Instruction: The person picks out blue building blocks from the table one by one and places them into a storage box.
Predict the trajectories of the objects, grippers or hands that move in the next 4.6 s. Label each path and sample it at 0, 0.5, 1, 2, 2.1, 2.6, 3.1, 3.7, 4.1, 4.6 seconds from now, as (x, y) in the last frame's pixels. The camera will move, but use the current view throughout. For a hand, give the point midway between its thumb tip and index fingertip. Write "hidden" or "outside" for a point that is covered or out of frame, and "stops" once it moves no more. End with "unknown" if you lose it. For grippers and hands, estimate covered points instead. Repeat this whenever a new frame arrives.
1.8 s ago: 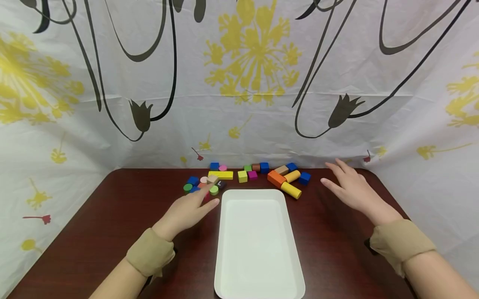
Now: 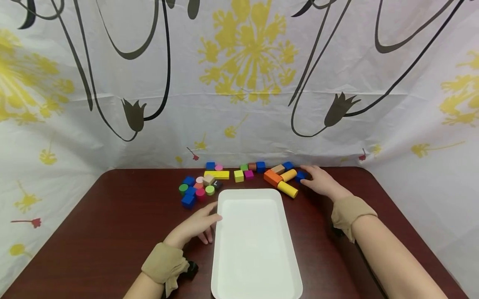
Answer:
blue cube block: (300, 176) (300, 176) (301, 177) (300, 175) (299, 175) (287, 173) (270, 175) (253, 180) (241, 185) (235, 192)
right hand: (305, 174) (304, 175) (303, 176) (301, 174) (300, 173) (288, 172) (270, 174) (252, 181) (241, 184) (235, 192)

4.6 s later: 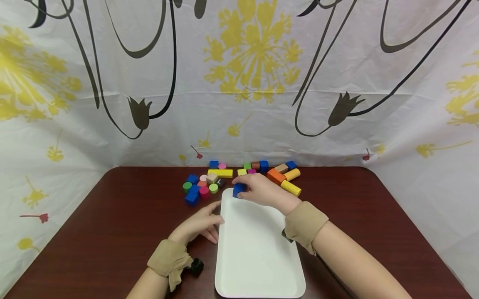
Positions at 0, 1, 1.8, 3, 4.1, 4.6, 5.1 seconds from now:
blue cube block: (239, 190) (239, 202) stops
right hand: (239, 190) (240, 202) (240, 204) (250, 187) (283, 172) (288, 167) (292, 163)

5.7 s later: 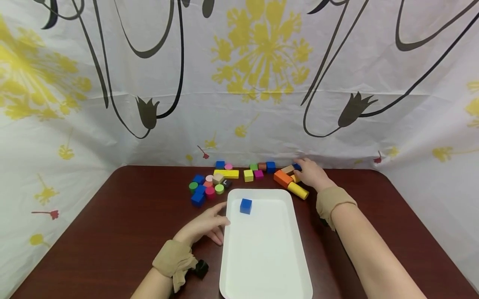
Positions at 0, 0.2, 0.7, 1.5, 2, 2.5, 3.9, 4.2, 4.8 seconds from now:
blue cube block: (297, 167) (297, 167) (299, 168) (301, 169) (298, 165) (291, 163) (267, 188) (265, 195) (265, 206)
yellow-orange cylinder block: (296, 178) (296, 178) (298, 180) (302, 182) stops
right hand: (298, 166) (299, 167) (303, 169) (304, 169) (300, 164) (292, 162) (268, 190) (266, 197) (266, 208)

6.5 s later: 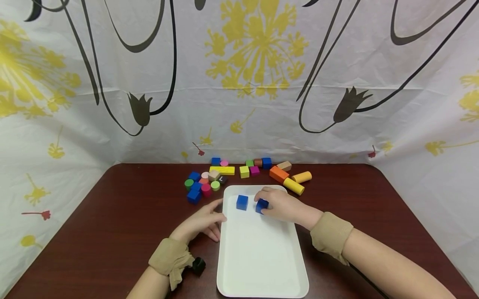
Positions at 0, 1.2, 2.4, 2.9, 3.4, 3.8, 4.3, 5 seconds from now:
right hand: (262, 207) (265, 182) (272, 161) (272, 161) (269, 163) (267, 164) (269, 166) (267, 168)

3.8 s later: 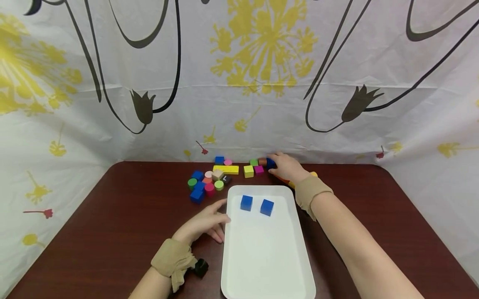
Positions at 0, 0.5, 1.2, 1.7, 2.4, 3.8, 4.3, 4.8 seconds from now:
blue cube block: (271, 164) (271, 164) (270, 166) (268, 168) (267, 168) (272, 173) (275, 185) (280, 196)
right hand: (272, 164) (273, 166) (272, 168) (269, 168) (268, 167) (273, 172) (276, 185) (281, 197)

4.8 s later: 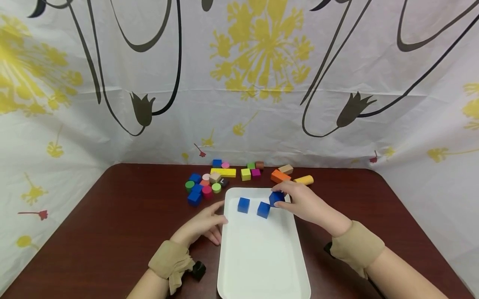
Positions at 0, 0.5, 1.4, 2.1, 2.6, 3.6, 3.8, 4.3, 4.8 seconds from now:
blue cube block: (277, 199) (277, 210) (277, 219) stops
right hand: (278, 199) (278, 210) (277, 219) (277, 220) (287, 200) (293, 209) stops

